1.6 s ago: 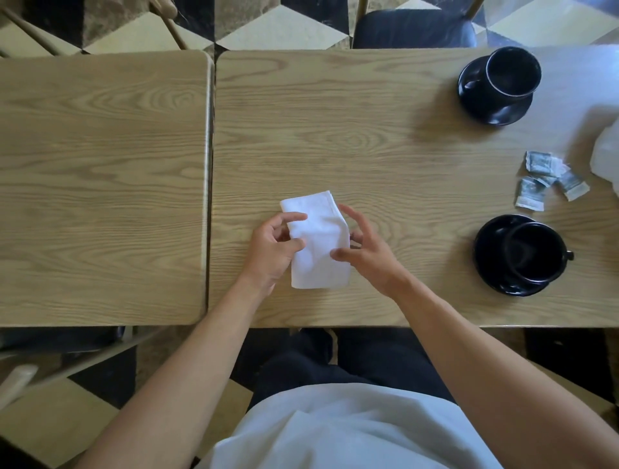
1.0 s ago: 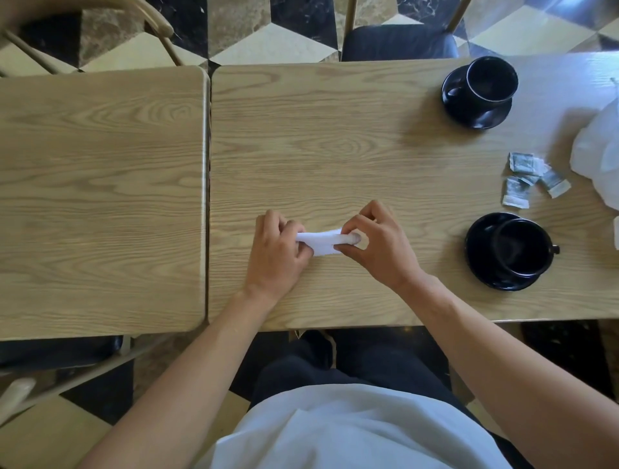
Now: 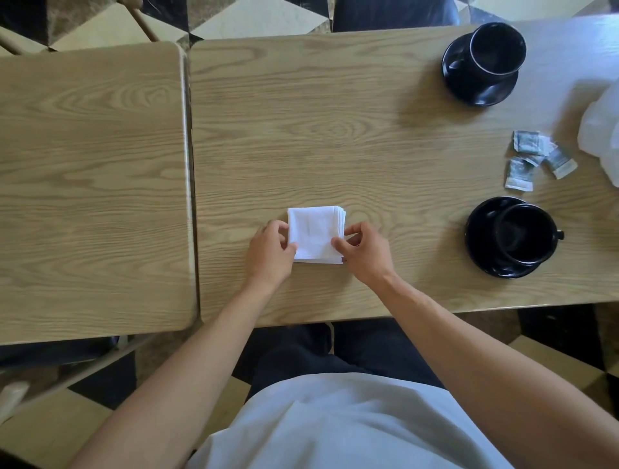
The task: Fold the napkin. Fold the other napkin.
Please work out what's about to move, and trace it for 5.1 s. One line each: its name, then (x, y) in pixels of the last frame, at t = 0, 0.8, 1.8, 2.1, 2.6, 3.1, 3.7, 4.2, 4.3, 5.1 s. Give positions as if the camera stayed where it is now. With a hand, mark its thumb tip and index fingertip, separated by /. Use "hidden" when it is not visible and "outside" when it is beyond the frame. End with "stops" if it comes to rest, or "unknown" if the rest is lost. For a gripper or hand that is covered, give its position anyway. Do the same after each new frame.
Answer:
white cloth napkin: (316, 234) (318, 235) (355, 204) (405, 119) (401, 77) stops
white cloth napkin: (602, 131) (602, 131) (602, 131) (602, 131) (602, 131) (602, 131) (602, 131) outside outside outside
left hand: (293, 244)/(286, 228) (310, 241)/(293, 209) (340, 213)/(338, 210) (385, 135)/(383, 107) (380, 98)/(378, 77) (397, 126)/(384, 97) (524, 179)/(509, 155) outside outside outside
right hand: (335, 239)/(346, 235) (326, 233)/(336, 203) (375, 211)/(374, 210) (428, 134)/(423, 121) (426, 96)/(421, 81) (448, 125)/(445, 100) (579, 197)/(581, 176) outside outside outside

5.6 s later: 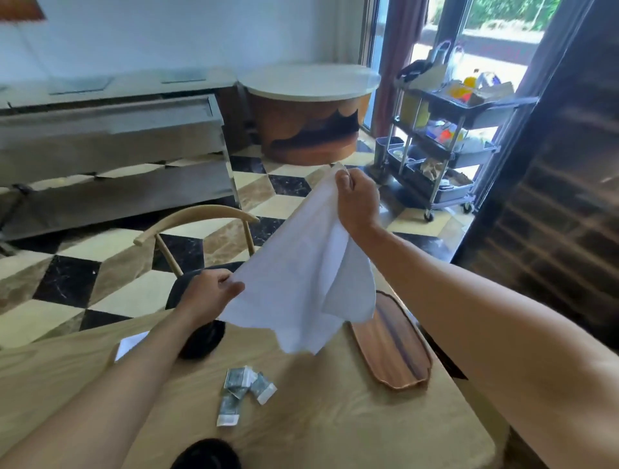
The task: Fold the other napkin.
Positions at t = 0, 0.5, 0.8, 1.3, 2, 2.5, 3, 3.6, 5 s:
white cloth napkin: (305, 276) (287, 244) (287, 246) (284, 215) (318, 386) (320, 385) (319, 384) (320, 382) (332, 378)
left hand: (246, 275)/(222, 293) (189, 218)/(185, 222) (181, 196)/(171, 208) (155, 184)/(166, 199) (235, 407)/(225, 432) (228, 381)/(232, 396) (234, 354)/(235, 360) (240, 363)/(236, 370) (263, 449)/(261, 441)
right hand: (345, 172)/(345, 189) (375, 153)/(367, 164) (373, 146)/(365, 159) (398, 151)/(390, 159) (421, 379)/(427, 399) (400, 336)/(399, 346) (375, 311)/(376, 316) (382, 316)/(388, 326) (416, 361)/(420, 374)

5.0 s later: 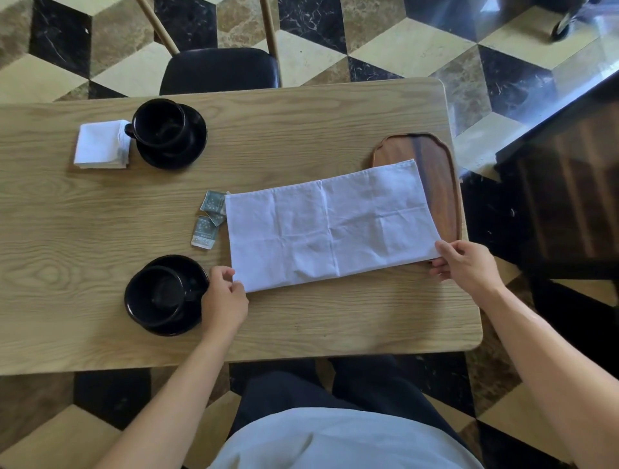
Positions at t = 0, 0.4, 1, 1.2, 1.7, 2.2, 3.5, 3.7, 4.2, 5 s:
white cloth napkin: (331, 227) (334, 234) (329, 237) (331, 238) (333, 236) (354, 252) (279, 249) stops
left hand: (233, 281)/(233, 274) (243, 300)/(239, 291) (289, 288)/(264, 260) (284, 293)/(257, 262) (313, 262)/(304, 244) (411, 221)/(424, 225) (220, 219)/(233, 214) (221, 221)/(234, 211) (221, 218)/(229, 213) (291, 251)/(279, 218)
right hand: (438, 242)/(436, 256) (440, 249)/(447, 252) (340, 266)/(342, 235) (367, 262)/(375, 230) (438, 250)/(454, 244) (432, 258)/(437, 251) (260, 308)/(248, 295) (259, 308)/(247, 295) (253, 309)/(243, 294) (297, 264)/(311, 230)

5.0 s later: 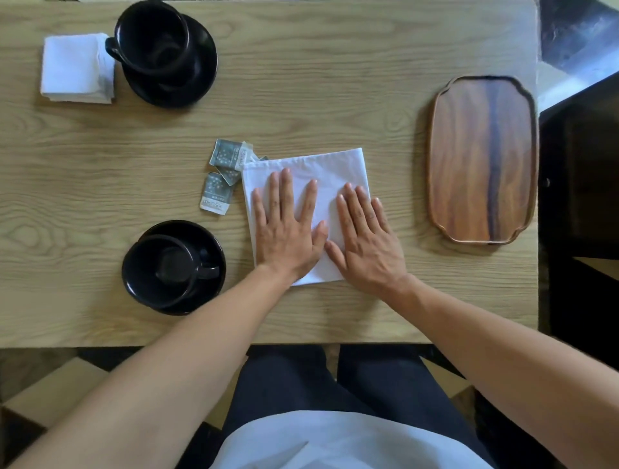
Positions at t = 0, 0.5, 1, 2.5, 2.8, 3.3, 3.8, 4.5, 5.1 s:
white cloth napkin: (308, 215) (312, 219) (311, 218) (339, 227) (342, 223) (346, 222) (343, 221) (335, 221) (337, 224)
left hand: (322, 222)/(309, 181) (310, 244)/(280, 209) (299, 290)/(296, 285) (280, 244)/(277, 249) (283, 204)/(275, 211) (284, 202)/(274, 200) (291, 207)/(268, 192) (336, 233)/(322, 193) (341, 261)/(359, 242)
right hand: (330, 238)/(348, 197) (336, 209)/(358, 164) (369, 270)/(369, 259) (415, 210)/(411, 222) (408, 192)/(402, 202) (409, 190)/(405, 201) (404, 198)/(399, 188) (342, 222)/(346, 187) (367, 214)/(376, 204)

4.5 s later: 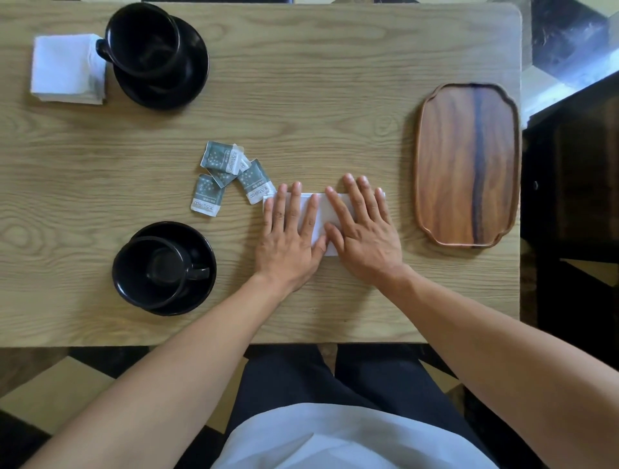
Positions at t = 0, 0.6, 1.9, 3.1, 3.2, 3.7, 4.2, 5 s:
white cloth napkin: (324, 222) (327, 227) (360, 229) (351, 222) (351, 222) (347, 214) (355, 217) (356, 214)
left hand: (325, 234)/(312, 195) (329, 263)/(347, 244) (325, 279)/(335, 268) (319, 211)/(316, 231) (317, 213)/(314, 234) (313, 198)/(311, 208) (340, 181)/(355, 172) (348, 191)/(334, 186)
right hand: (331, 224)/(335, 189) (356, 217)/(364, 206) (387, 274)/(380, 259) (371, 205)/(381, 212) (369, 202)/(377, 209) (360, 193)/(366, 180) (364, 198)/(376, 195) (376, 192)/(383, 192)

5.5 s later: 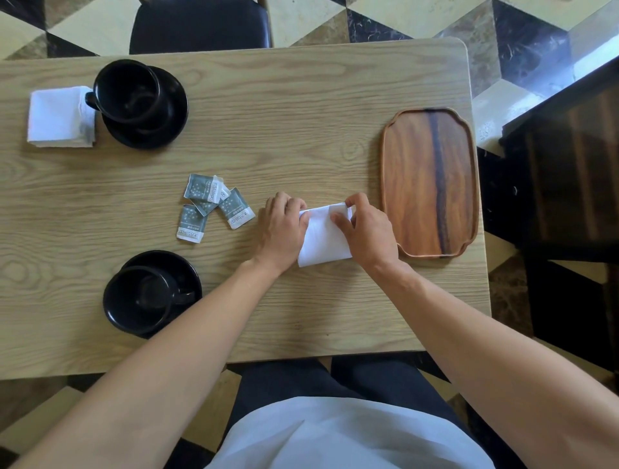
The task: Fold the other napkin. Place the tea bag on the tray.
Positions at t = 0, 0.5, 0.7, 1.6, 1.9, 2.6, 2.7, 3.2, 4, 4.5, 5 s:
white cloth napkin: (324, 235) (323, 232) (322, 232) (320, 238) (310, 246) (278, 287) stops
green and white tea bag: (202, 188) (202, 188) (202, 188) (202, 188) (202, 188) (202, 188) (202, 188) (202, 188) (207, 188) (192, 188) (196, 170)
green and white tea bag: (236, 209) (236, 209) (236, 209) (236, 209) (236, 209) (236, 209) (236, 209) (236, 209) (230, 199) (227, 195) (236, 177)
left hand: (302, 216)/(295, 210) (332, 250)/(316, 217) (337, 261)/(316, 218) (297, 235)/(286, 240) (288, 244)/(277, 246) (251, 301)/(249, 274) (258, 303)/(258, 265) (252, 256)/(256, 243) (207, 191)/(201, 177) (195, 191)/(186, 189) (201, 165)/(199, 166)
right hand: (336, 211)/(348, 205) (332, 224)/(334, 200) (334, 227)/(338, 197) (338, 228)/(356, 222) (331, 239)/(343, 255) (298, 281)/(301, 261) (299, 282)/(291, 260) (283, 246)/(280, 239) (214, 203)/(226, 185) (224, 190)/(227, 189) (247, 169)/(251, 171)

